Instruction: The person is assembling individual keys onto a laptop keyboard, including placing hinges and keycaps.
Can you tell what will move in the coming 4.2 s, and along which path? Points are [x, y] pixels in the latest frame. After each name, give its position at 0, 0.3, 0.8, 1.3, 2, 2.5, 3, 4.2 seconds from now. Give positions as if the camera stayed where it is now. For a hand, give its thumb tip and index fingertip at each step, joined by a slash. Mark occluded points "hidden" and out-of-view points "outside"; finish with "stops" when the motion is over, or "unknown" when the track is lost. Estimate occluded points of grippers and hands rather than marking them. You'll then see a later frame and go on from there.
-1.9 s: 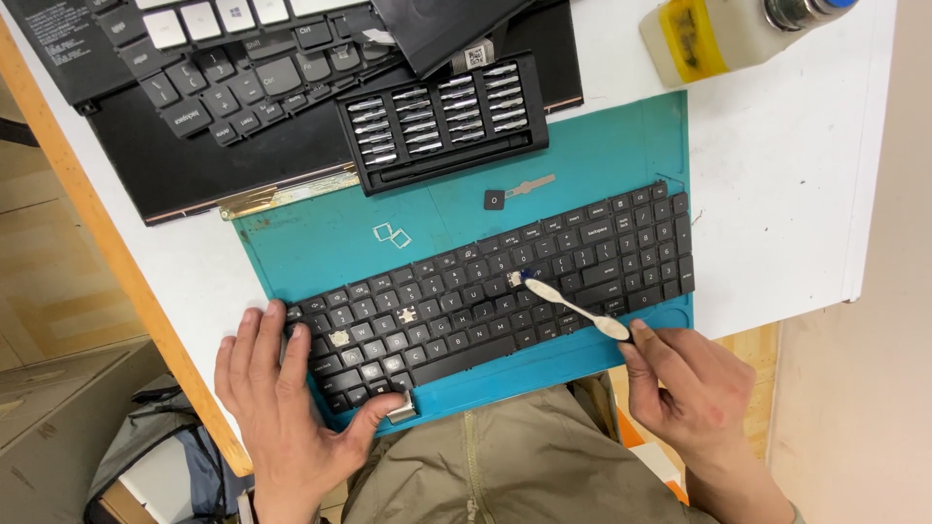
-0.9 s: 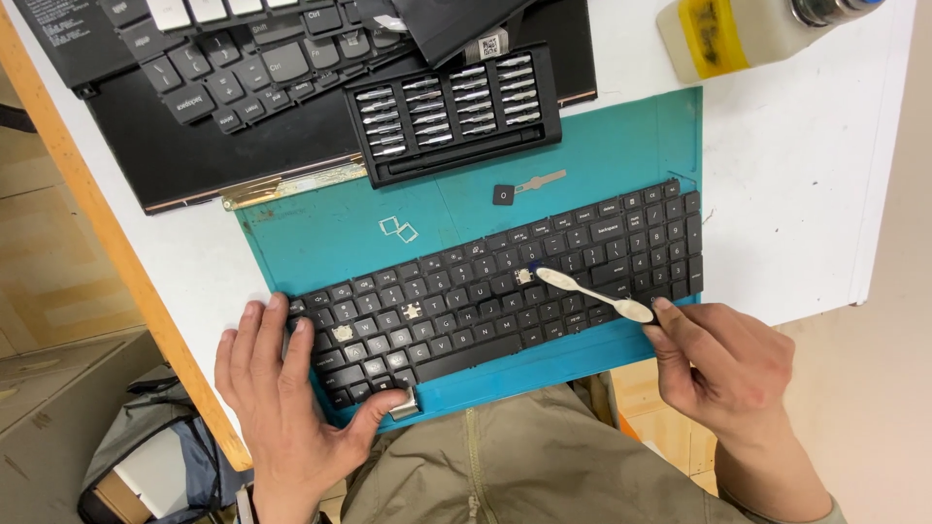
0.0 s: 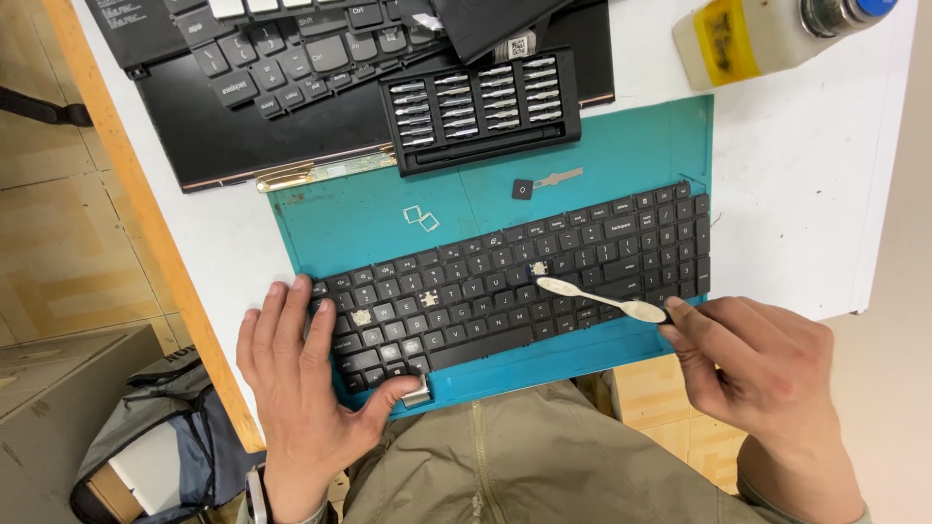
blue, black and white toothbrush: [636, 309] [636, 326] [630, 322] [625, 302] [607, 307] [615, 300] [577, 302] [527, 296]
right hand: [676, 313]/[674, 317] [670, 330]/[671, 333] [669, 325]/[663, 324] [660, 306]/[661, 306] [642, 310]/[638, 307] [651, 297]/[647, 294] [620, 287]/[612, 297] [563, 289]/[564, 293]

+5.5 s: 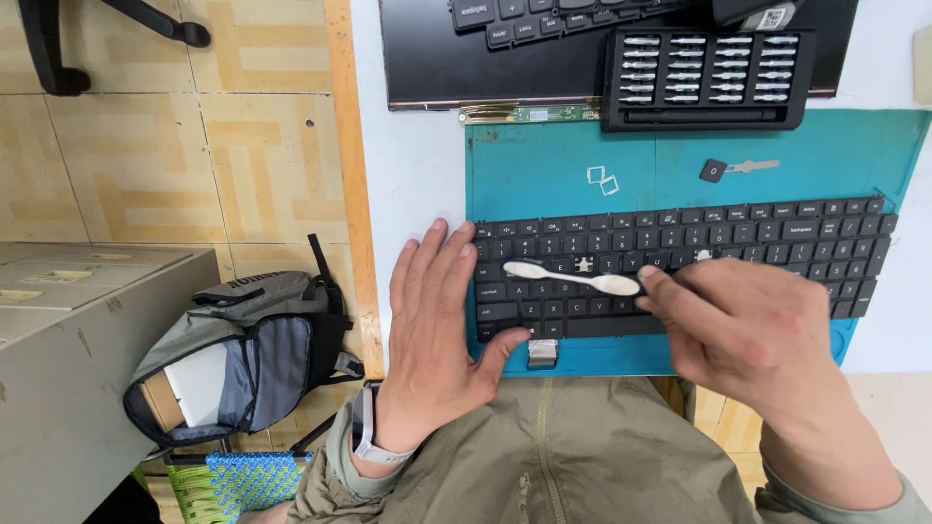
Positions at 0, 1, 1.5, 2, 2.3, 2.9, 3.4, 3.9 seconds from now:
blue, black and white toothbrush: [609, 284] [604, 298] [609, 303] [604, 302] [610, 299] [608, 307] [614, 311] [623, 306]
left hand: [525, 325]/[471, 246] [521, 318]/[455, 238] [505, 310]/[445, 240] [495, 310]/[447, 244] [493, 313]/[441, 247] [525, 321]/[520, 294] [518, 308]/[529, 290] [522, 307]/[531, 290]
right hand: [659, 279]/[644, 279] [657, 292]/[641, 291] [655, 306]/[648, 294] [643, 305]/[644, 291] [651, 288]/[650, 286] [653, 297]/[630, 298] unknown

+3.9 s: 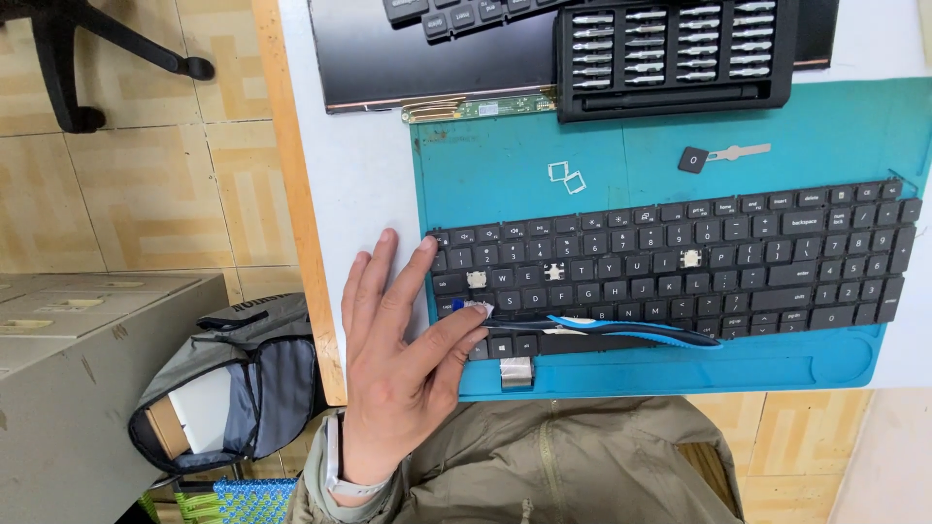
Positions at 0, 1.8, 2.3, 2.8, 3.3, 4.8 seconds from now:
blue, black and white toothbrush: [585, 325] [575, 328] [563, 330] [589, 303] [572, 308] [664, 290]
left hand: [475, 328]/[485, 308] [468, 331]/[456, 305] [467, 345]/[458, 317] [447, 328]/[407, 269] [446, 328]/[407, 263] [433, 325]/[398, 276]
right hand: [832, 281]/[821, 241] [769, 423]/[776, 343] [593, 339]/[601, 311] [630, 324]/[628, 304] [624, 313]/[606, 300] [723, 295]/[705, 281]

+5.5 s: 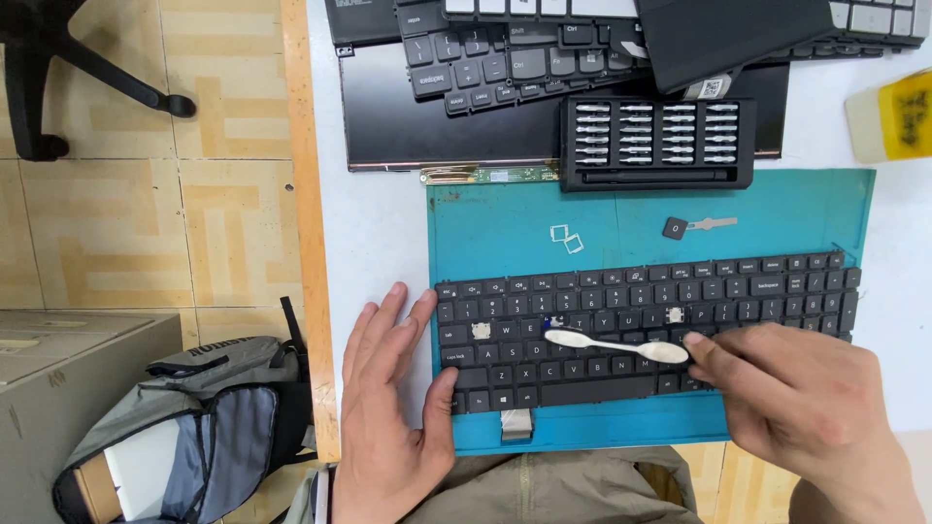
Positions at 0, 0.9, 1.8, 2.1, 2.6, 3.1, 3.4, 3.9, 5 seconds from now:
blue, black and white toothbrush: [655, 349] [638, 343] [707, 339] [693, 351] [675, 341] [692, 349] [702, 351] [735, 343] [787, 349]
right hand: [706, 352]/[692, 347] [695, 345]/[677, 340] [760, 348]/[753, 341] [751, 355]/[734, 351] [759, 336]/[718, 338] [754, 346]/[733, 343] [797, 352]/[743, 349] [802, 347]/[779, 346] [842, 359]/[835, 352]

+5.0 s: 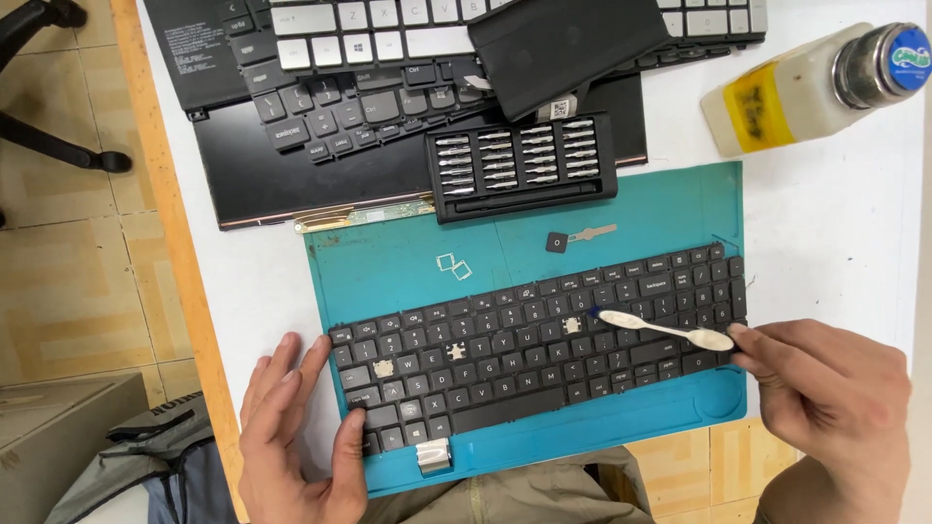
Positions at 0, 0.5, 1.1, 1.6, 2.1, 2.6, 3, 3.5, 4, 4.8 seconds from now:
blue, black and white toothbrush: [702, 338] [808, 257] [772, 212] [794, 221] stops
left hand: [354, 412]/[301, 376] [356, 414]/[301, 376] [364, 400]/[314, 367] [365, 396]/[318, 360] [366, 397]/[320, 362] [367, 400]/[321, 362] [365, 402]/[319, 364] [363, 400]/[318, 369] [361, 400]/[316, 366] [364, 398]/[318, 356]
right hand: [745, 343]/[738, 338] [845, 282]/[843, 274] [774, 246]/[778, 234] [628, 268]/[624, 264] [620, 265]/[632, 266] [627, 271]/[630, 269] [628, 265]/[632, 272] [621, 271]/[633, 272] [613, 279]/[629, 273] [617, 279]/[634, 273]

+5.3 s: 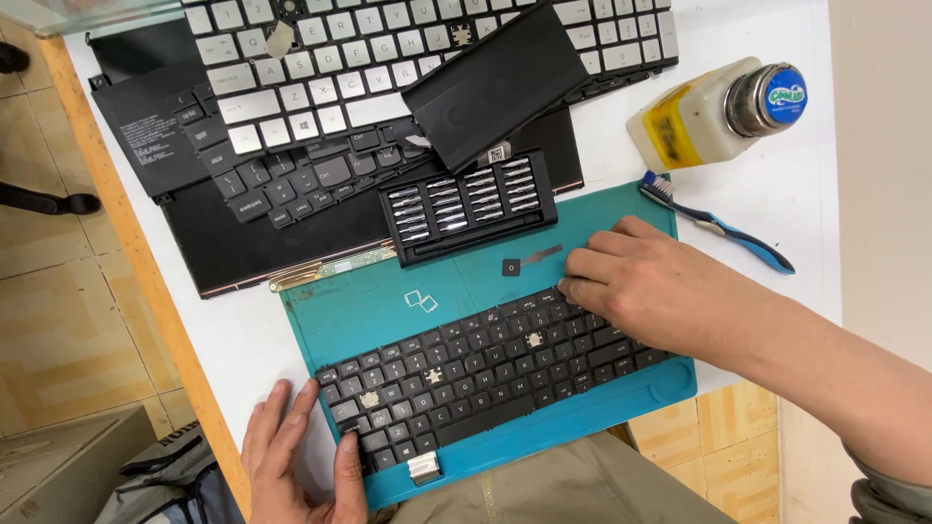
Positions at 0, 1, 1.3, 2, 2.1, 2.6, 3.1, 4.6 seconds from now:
right hand: [595, 288]/[569, 286] [582, 299]/[561, 294] [572, 292]/[576, 288] [574, 290]/[587, 291] [565, 283]/[587, 287] [557, 281]/[582, 279] [565, 278]/[599, 293] [579, 279]/[566, 282]

